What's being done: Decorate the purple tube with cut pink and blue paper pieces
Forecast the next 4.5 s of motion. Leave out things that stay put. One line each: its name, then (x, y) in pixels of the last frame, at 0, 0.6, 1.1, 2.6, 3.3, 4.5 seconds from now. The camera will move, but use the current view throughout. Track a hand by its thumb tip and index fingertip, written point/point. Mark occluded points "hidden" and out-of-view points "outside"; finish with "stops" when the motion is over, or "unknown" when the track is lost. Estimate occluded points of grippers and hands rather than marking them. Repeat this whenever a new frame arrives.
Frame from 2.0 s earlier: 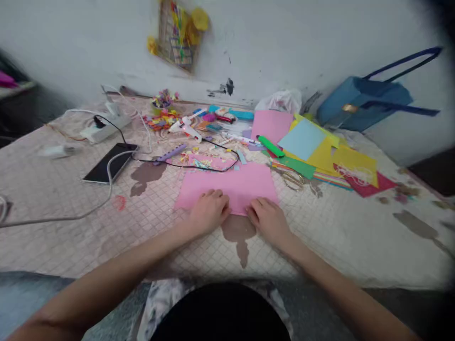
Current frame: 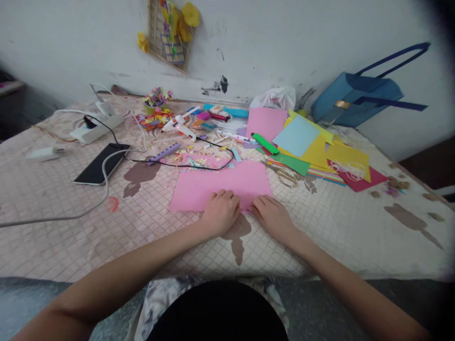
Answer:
left hand: (240, 208)/(237, 208) (240, 208)/(237, 208) (240, 208)/(237, 208) (240, 208)/(236, 208) (239, 207)/(236, 208) (226, 207)/(221, 207)
right hand: (252, 207)/(254, 211) (261, 204)/(263, 207) (267, 210)/(269, 213) (265, 238)/(258, 215) (262, 216)/(255, 209) (246, 204)/(244, 204)

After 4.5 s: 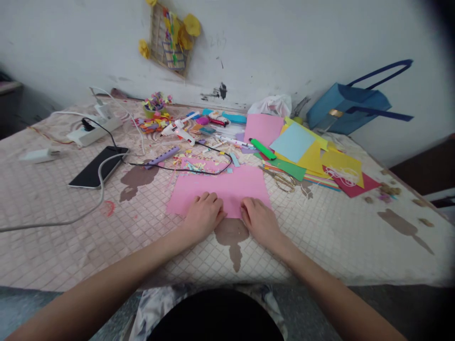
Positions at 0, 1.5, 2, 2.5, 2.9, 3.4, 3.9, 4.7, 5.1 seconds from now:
left hand: (224, 212)/(219, 212) (200, 212)/(199, 214) (196, 216)/(197, 214) (198, 211)/(197, 214) (194, 211)/(193, 213) (179, 210)/(175, 212) stops
right hand: (244, 209)/(242, 209) (244, 209)/(242, 209) (215, 217)/(214, 215) (206, 215)/(207, 215) (204, 214)/(206, 213) (204, 213)/(205, 213) (204, 214)/(206, 214) (198, 213)/(204, 212) (199, 213)/(204, 212)

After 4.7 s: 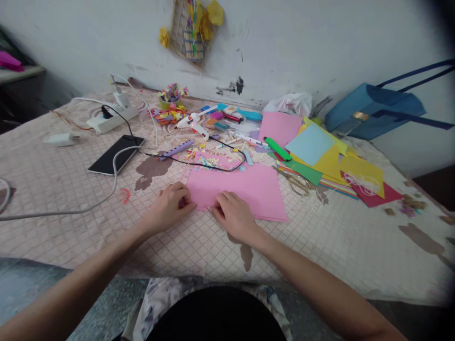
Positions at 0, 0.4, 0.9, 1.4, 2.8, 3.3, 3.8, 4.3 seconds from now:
left hand: (195, 204)/(189, 207) (191, 203)/(186, 205) (180, 202)/(174, 206) (190, 201)/(190, 199) (179, 203)/(182, 197) (203, 234)/(203, 234) (200, 236)/(200, 233) (181, 237)/(179, 236)

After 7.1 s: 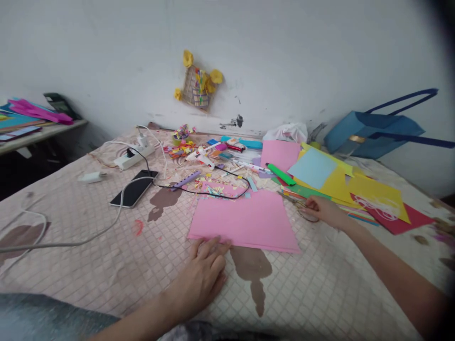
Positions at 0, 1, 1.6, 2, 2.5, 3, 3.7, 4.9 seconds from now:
gold-handled scissors: (301, 206) (280, 232) (255, 271) (250, 269) (250, 267) (250, 267) (279, 246) (333, 265)
left hand: (224, 275)/(226, 269) (225, 274)/(228, 267) (224, 275)/(227, 269) (222, 277)/(226, 265) (208, 274)/(209, 269) (180, 267)/(180, 268) (180, 260)/(185, 253) (279, 244)/(279, 244)
right hand: (300, 209)/(306, 208) (281, 237)/(281, 235) (263, 272)/(248, 259) (263, 271)/(249, 263) (259, 271)/(245, 256) (258, 272)/(248, 263) (283, 254)/(278, 245) (338, 272)/(335, 264)

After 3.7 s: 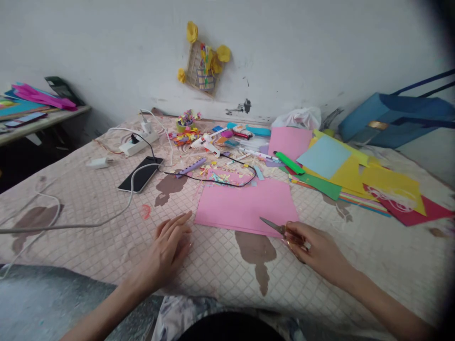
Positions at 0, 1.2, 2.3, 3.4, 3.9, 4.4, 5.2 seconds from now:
gold-handled scissors: (287, 233) (336, 253) (336, 250) (335, 249) (335, 250) (335, 249) (332, 249)
left hand: (187, 242)/(191, 236) (285, 231)/(285, 231) stops
right hand: (289, 241)/(284, 232) (343, 260)/(340, 252) (341, 257)/(341, 251) (340, 257)/(342, 252) (341, 257)/(342, 252) (341, 255)/(342, 251) (337, 256)/(340, 252)

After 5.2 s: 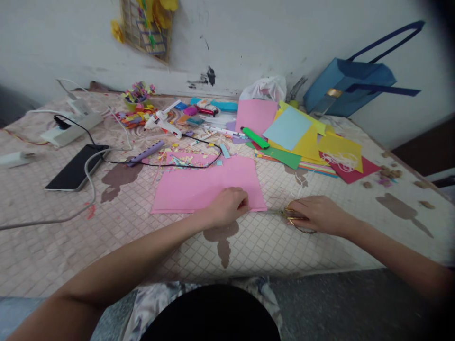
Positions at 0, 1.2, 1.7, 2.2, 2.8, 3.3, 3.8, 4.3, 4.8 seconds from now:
gold-handled scissors: (287, 214) (285, 213) (283, 213) (283, 213) (281, 213) (278, 213) stops
right hand: (291, 220)/(294, 216) (289, 220)/(293, 214) (287, 220)/(292, 214) (287, 219)/(293, 213) (284, 219)/(291, 213) (282, 219)/(287, 213) stops

